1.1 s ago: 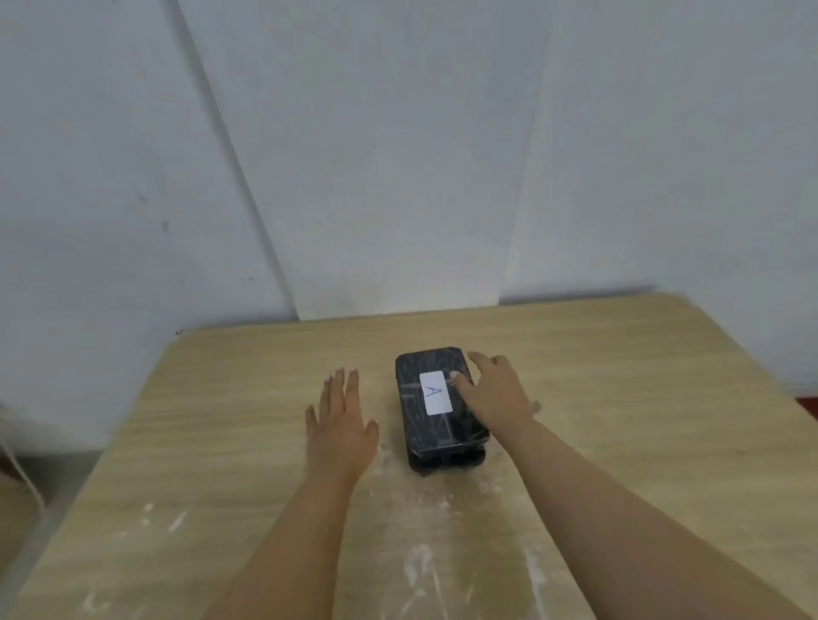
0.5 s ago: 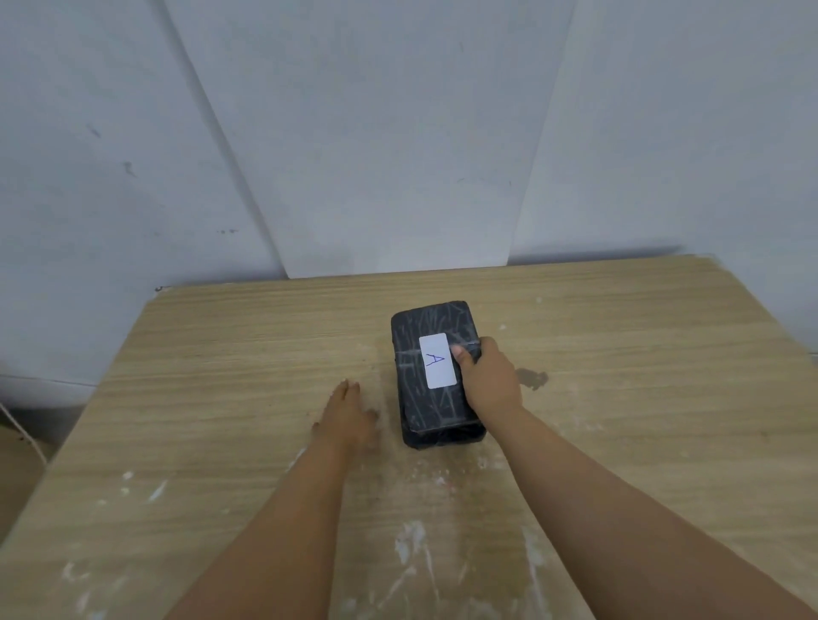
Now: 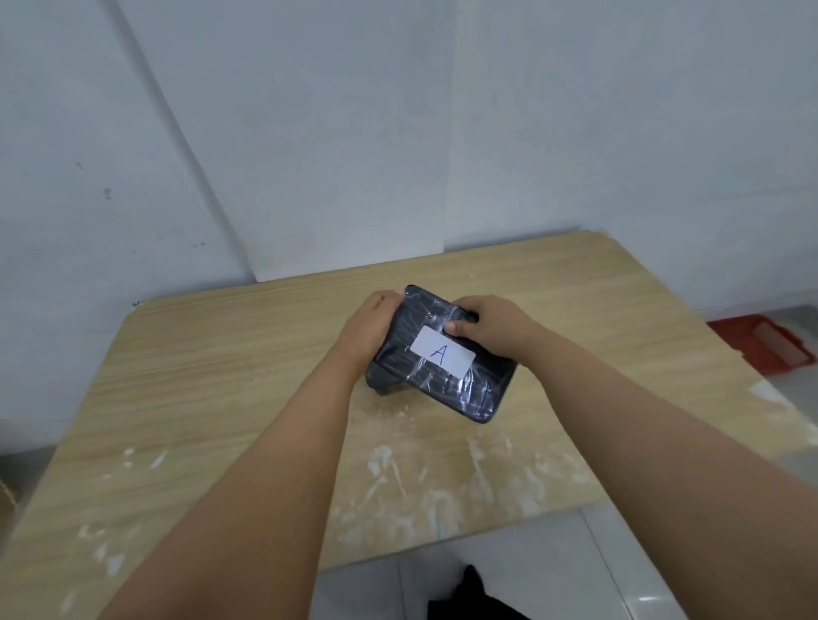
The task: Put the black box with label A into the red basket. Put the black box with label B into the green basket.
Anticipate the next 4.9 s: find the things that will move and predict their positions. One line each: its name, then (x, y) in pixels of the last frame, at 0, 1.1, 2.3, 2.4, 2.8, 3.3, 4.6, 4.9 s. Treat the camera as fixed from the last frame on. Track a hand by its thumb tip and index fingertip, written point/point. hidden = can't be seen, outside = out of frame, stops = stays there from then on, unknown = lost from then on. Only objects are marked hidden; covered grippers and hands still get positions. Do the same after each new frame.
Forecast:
black box with label A: (444, 353) outside outside outside (756, 320) (734, 336) hidden (734, 336)
left hand: (404, 289)/(412, 301) outside outside/(806, 252) (803, 268)/(793, 272) (744, 326)/(730, 320) (724, 342)/(711, 335) outside outside
right hand: (445, 324)/(445, 318) outside outside outside (764, 316)/(754, 322) (739, 333)/(733, 338) outside outside

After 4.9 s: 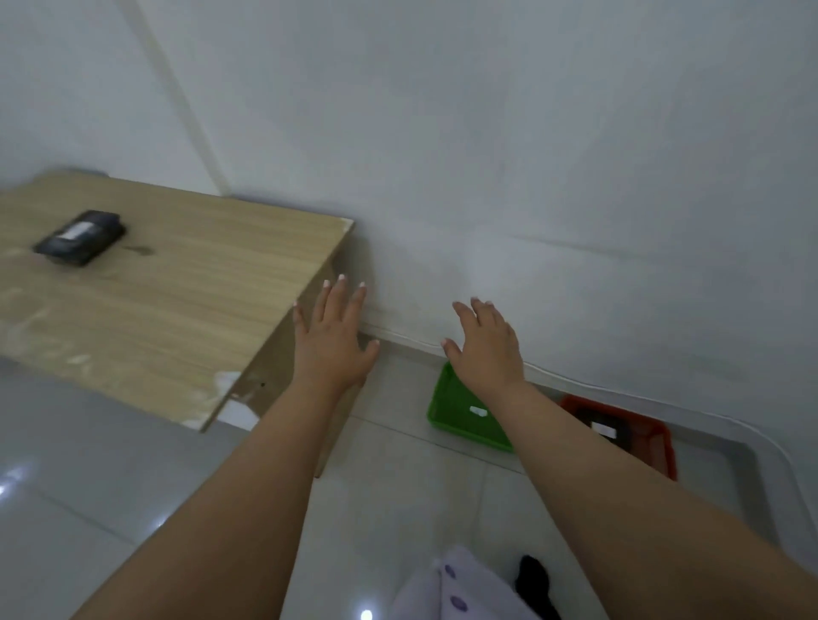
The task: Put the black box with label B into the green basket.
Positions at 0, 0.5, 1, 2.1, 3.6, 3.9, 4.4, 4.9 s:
black box with label B: (79, 236) (79, 236) (79, 236) (86, 235) (162, 304) (257, 333) (436, 305) (509, 301)
left hand: (374, 338)/(358, 278) (211, 290)/(190, 244) (77, 272)/(61, 234) (52, 277)/(54, 251) (175, 265)/(182, 278) (262, 291)/(265, 305) (420, 270)/(424, 284) (482, 284)/(479, 284)
right hand: (447, 336)/(460, 301) (269, 274)/(280, 241) (137, 254)/(155, 228) (80, 240)/(121, 251) (186, 307)/(235, 324) (293, 343)/(323, 358) (473, 313)/(478, 321) (541, 299)/(539, 307)

